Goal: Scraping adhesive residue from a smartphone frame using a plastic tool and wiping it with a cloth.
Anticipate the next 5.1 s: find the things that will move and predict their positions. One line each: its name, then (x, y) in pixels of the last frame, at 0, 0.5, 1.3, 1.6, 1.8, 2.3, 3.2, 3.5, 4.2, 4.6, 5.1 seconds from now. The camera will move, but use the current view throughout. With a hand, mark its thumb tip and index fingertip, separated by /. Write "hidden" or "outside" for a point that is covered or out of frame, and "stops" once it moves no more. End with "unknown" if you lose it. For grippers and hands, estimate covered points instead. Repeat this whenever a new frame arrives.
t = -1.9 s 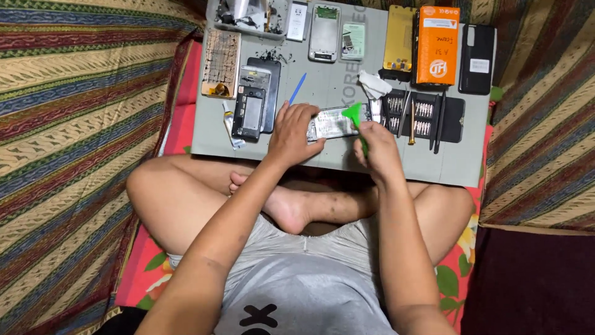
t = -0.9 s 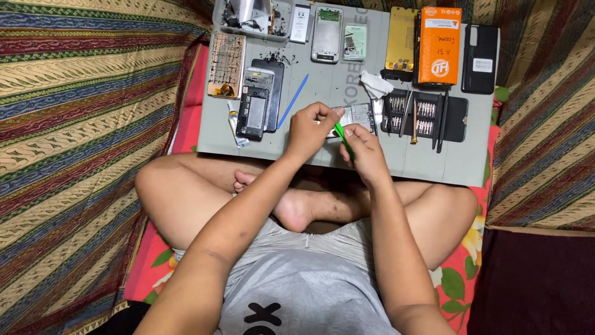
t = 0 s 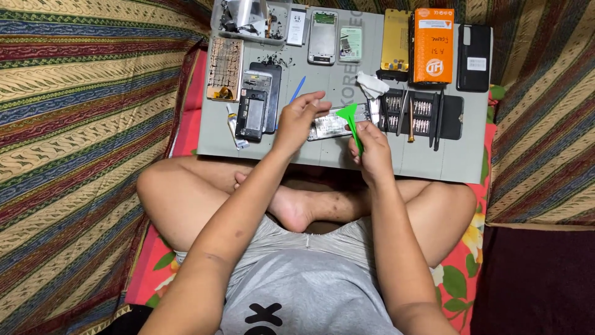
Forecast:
green plastic scraper: (352, 124) (337, 131) (330, 127) (338, 122) (348, 123) (328, 123) (328, 127) (328, 127) (413, 97) (395, 94) (396, 113)
silver smartphone frame: (337, 123) (339, 121) (337, 119) (338, 121) (337, 121) (337, 121) (338, 121) (338, 121) (339, 122) (336, 123) (322, 127)
white wiping cloth: (371, 85) (371, 85) (371, 85) (371, 85) (371, 85) (371, 85) (371, 85) (371, 85) (371, 85) (371, 85) (330, 102)
left hand: (315, 103)/(322, 94) (321, 137)/(314, 106) (323, 140)/(316, 110) (324, 139)/(315, 109) (323, 140)/(315, 109) (322, 141)/(314, 109) (321, 142)/(315, 114) (321, 142)/(315, 114) (321, 139)/(315, 110) (319, 141)/(314, 110) (319, 144)/(313, 108)
right hand: (361, 126)/(350, 127) (341, 141)/(340, 135) (330, 139)/(333, 138) (341, 131)/(342, 125) (352, 136)/(349, 121) (332, 134)/(329, 130) (328, 142)/(330, 134) (327, 140)/(329, 133) (414, 107)/(420, 103) (392, 95)/(398, 90) (338, 116)/(332, 110)

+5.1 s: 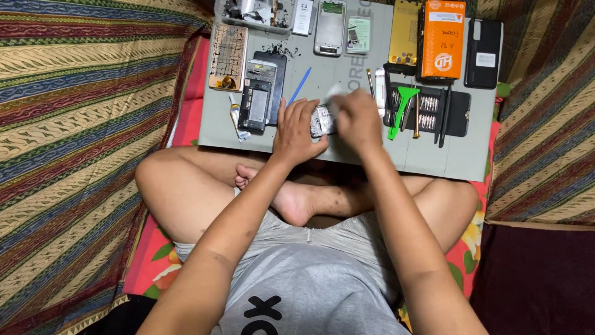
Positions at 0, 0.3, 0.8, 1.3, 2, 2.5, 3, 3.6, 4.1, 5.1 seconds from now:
silver smartphone frame: (327, 119) (328, 118) (344, 111) (344, 111) (350, 111) (331, 116) (344, 114) (340, 107) (339, 108) (338, 93)
white wiping cloth: (335, 94) (336, 101) (326, 110) (324, 107) hidden hidden hidden hidden (333, 121) (360, 111)
left hand: (322, 137)/(317, 100) (324, 137)/(317, 102) (322, 136)/(318, 103) (323, 135)/(317, 101) (321, 134)/(316, 102) (324, 136)/(315, 104) (323, 137)/(316, 104) (322, 135)/(316, 104) (320, 134)/(316, 107) (352, 114)/(335, 72)
right hand: (342, 108)/(336, 102) (340, 110)/(336, 110) (328, 122)/(323, 114) (326, 120)/(323, 112) (321, 111)/(326, 111) (346, 104)/(349, 104) (326, 108)/(331, 108) (325, 113)/(330, 114) (338, 124)/(335, 126) (367, 113)/(363, 110)

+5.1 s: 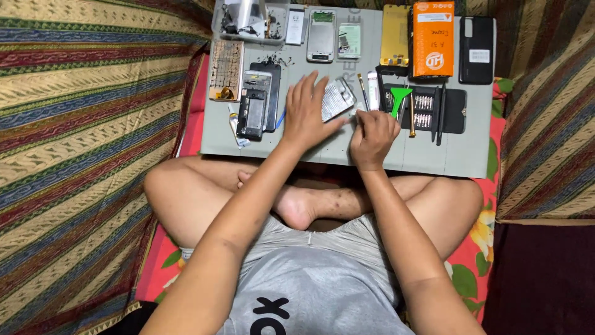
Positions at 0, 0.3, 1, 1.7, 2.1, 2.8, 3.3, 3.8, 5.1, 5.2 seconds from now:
green plastic scraper: (397, 101) (397, 101) (397, 101) (397, 101) (397, 101) (392, 101) (362, 112) (347, 121) (332, 124) (330, 117)
silver smartphone frame: (331, 100) (326, 104) (328, 97) (331, 117) (332, 118) (330, 118) (329, 119) stops
left hand: (347, 119)/(327, 79) (329, 122)/(318, 92) (331, 114)/(315, 91) (326, 120)/(319, 101) (334, 133)/(325, 115) (329, 133)/(322, 107) stops
right hand: (361, 117)/(356, 114) (362, 116)/(355, 112) (363, 116)/(356, 111) (358, 114)/(357, 110) (382, 103)/(387, 98) (390, 108)/(404, 97) (369, 100)/(368, 98) (354, 105)/(351, 101) (336, 132)/(337, 130) (336, 125)/(337, 123)

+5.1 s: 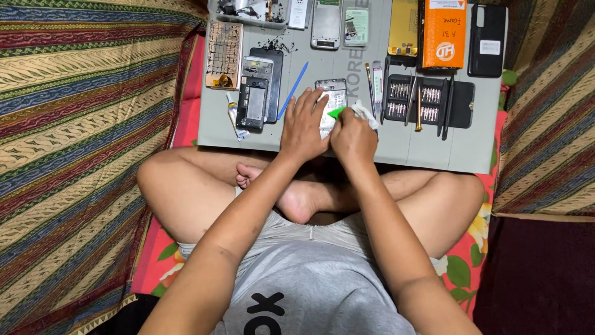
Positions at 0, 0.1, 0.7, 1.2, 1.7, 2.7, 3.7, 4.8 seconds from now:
green plastic scraper: (337, 114) (336, 107) (335, 108) (333, 97) (333, 104) (333, 100) (336, 111) (337, 112)
right hand: (340, 123)/(341, 120) (340, 116)/(341, 113) (338, 118)/(337, 117) (338, 106)/(337, 106) (338, 112)/(338, 112) (339, 110)/(338, 110) (340, 118)/(341, 118) (338, 121)/(339, 121)

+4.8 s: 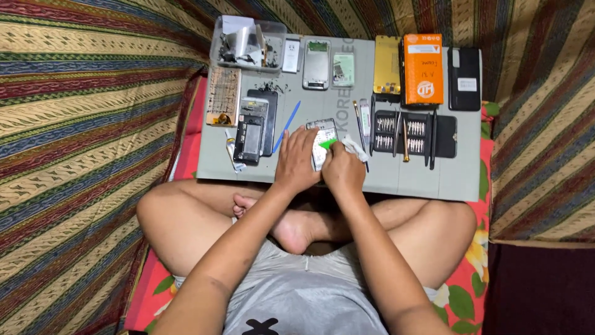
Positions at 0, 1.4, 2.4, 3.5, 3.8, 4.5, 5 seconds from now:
green plastic scraper: (328, 144) (327, 148) (323, 136) (324, 155) (325, 155) (321, 155) (325, 146)
right hand: (330, 153)/(332, 151) (329, 157)/(330, 157) (327, 143)/(328, 145) (326, 164)/(328, 165) (325, 164)/(328, 164) (326, 163)/(328, 163) (328, 154)/(328, 155)

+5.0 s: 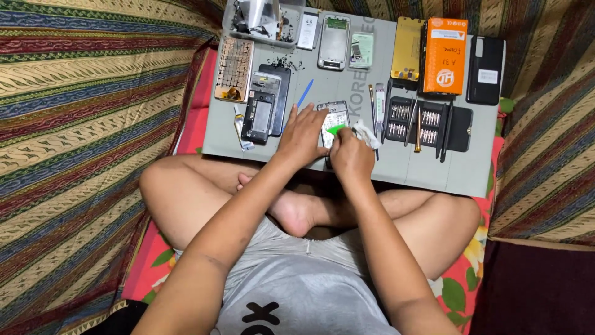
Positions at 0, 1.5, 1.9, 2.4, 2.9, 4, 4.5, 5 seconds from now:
left hand: (324, 152)/(325, 110) (324, 156)/(325, 115) (325, 156)/(326, 115) (325, 155)/(326, 114) (325, 155)/(328, 114) (328, 152)/(330, 119) (329, 137)/(331, 116) (324, 152)/(329, 115)
right hand: (339, 139)/(339, 139) (340, 135)/(341, 134) (340, 137)/(341, 134) (340, 127)/(341, 126) (341, 129)/(342, 127) (344, 143)/(342, 137) (345, 141)/(341, 134) (339, 133)/(339, 130)

